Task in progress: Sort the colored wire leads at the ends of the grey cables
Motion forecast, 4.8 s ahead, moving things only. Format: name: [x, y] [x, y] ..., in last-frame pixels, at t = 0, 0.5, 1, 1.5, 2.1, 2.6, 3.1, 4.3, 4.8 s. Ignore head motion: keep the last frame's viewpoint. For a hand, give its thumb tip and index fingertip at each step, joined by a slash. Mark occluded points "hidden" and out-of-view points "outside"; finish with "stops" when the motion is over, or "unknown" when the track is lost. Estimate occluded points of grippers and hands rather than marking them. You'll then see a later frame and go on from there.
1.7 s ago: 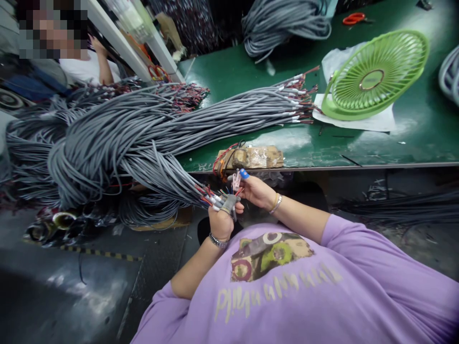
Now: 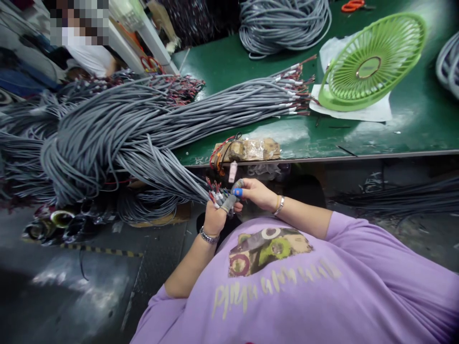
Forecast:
left hand: [236, 198]/[237, 201] [229, 194]/[232, 198] [224, 191]/[227, 195] [231, 189]/[234, 195] [237, 189]/[238, 194] [231, 194]/[234, 198] [231, 188]/[234, 194] stops
right hand: [233, 193]/[237, 194] [229, 190]/[236, 191] [232, 193]/[238, 192] [233, 167]/[234, 179] [235, 157]/[228, 172] [238, 159]/[229, 173] [236, 158]/[229, 175] [235, 161]/[229, 170] [238, 160]/[228, 171]

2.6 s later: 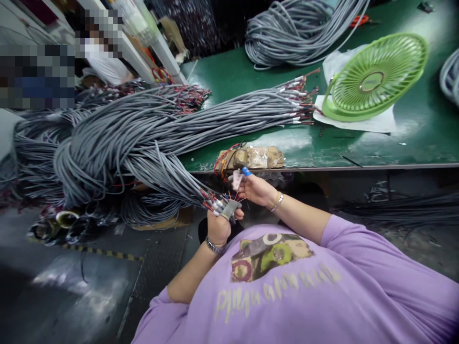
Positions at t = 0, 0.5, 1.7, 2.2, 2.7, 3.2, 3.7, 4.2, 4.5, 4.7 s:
bunch of grey cables with colored leads: [181, 183] [182, 183] [181, 182] [181, 184] [179, 184] [180, 182] [178, 185] [172, 187] [171, 194] [173, 195]
left hand: [235, 201]/[238, 206] [235, 196]/[238, 201] [234, 197]/[237, 201] [235, 197]/[237, 202] [230, 198]/[232, 199] [232, 197]/[234, 199] [230, 199]/[232, 201] [226, 201]/[232, 197] [234, 214]/[234, 204] [240, 219]/[232, 196]
right hand: [242, 167]/[233, 181] [241, 166]/[233, 182] [239, 169]/[233, 178] [242, 168]/[233, 178] [238, 174]/[235, 181] [240, 168]/[234, 180] [247, 168]/[238, 182] [248, 182]/[246, 188] [239, 206]/[240, 203] [239, 218]/[236, 210]

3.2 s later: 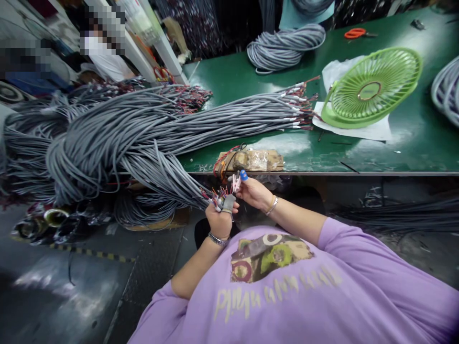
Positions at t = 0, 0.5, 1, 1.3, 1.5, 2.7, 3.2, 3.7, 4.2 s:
bunch of grey cables with colored leads: [179, 183] [177, 186] [170, 187] [169, 194] [171, 195] [180, 190] [174, 189] [170, 190] [171, 187]
left hand: [231, 199]/[233, 201] [229, 201]/[231, 203] [225, 203]/[231, 198] [232, 216]/[233, 206] [238, 221]/[231, 198] [235, 215]/[233, 212] [228, 214]/[229, 222] [221, 208]/[221, 213] [225, 210]/[224, 216]
right hand: [239, 169]/[234, 181] [246, 170]/[237, 184] [247, 184]/[245, 190] [238, 208]/[238, 205] [237, 220]/[234, 212] [236, 208]/[238, 204] [221, 209]/[228, 209] [226, 217]/[230, 216] [226, 211]/[229, 208]

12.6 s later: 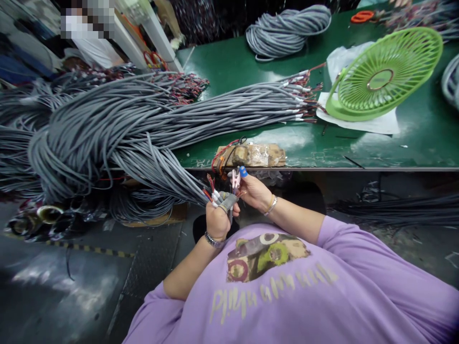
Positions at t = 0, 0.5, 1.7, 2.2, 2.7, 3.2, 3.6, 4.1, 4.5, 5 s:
left hand: [235, 194]/[234, 202] [234, 197]/[233, 201] [233, 195]/[233, 201] [232, 201]/[233, 206] [245, 211]/[241, 212] [237, 202]/[236, 206] [240, 212]/[239, 217] [227, 201]/[228, 204] stops
right hand: [240, 164]/[235, 178] [243, 164]/[232, 177] [241, 165]/[233, 177] [244, 171]/[236, 191] [237, 206]/[238, 203] [239, 204]/[239, 201] [231, 205]/[237, 206] [231, 202]/[237, 201] [228, 199]/[235, 199] [231, 202]/[234, 201]

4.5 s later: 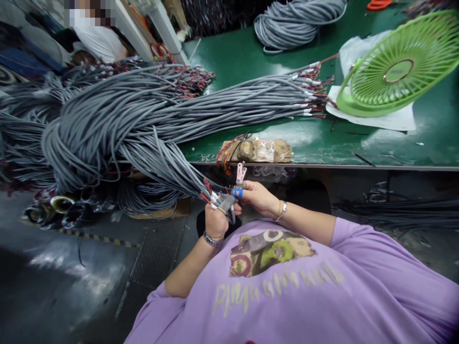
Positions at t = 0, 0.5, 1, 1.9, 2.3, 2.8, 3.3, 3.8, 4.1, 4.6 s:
left hand: [232, 196]/[233, 201] [229, 195]/[230, 199] [234, 196]/[235, 202] [241, 194]/[239, 200] [238, 191]/[238, 198] [239, 190]/[240, 196] [241, 191]/[240, 197] [239, 193]/[239, 199] [240, 191]/[240, 197] [240, 189]/[239, 195]
right hand: [233, 193]/[239, 194] [235, 196]/[238, 196] [244, 171]/[241, 180] [247, 160]/[235, 175] [243, 167]/[239, 176] [245, 161]/[236, 174] [245, 160]/[237, 172] [244, 167]/[237, 174] [244, 170]/[245, 179] [248, 161]/[235, 174]

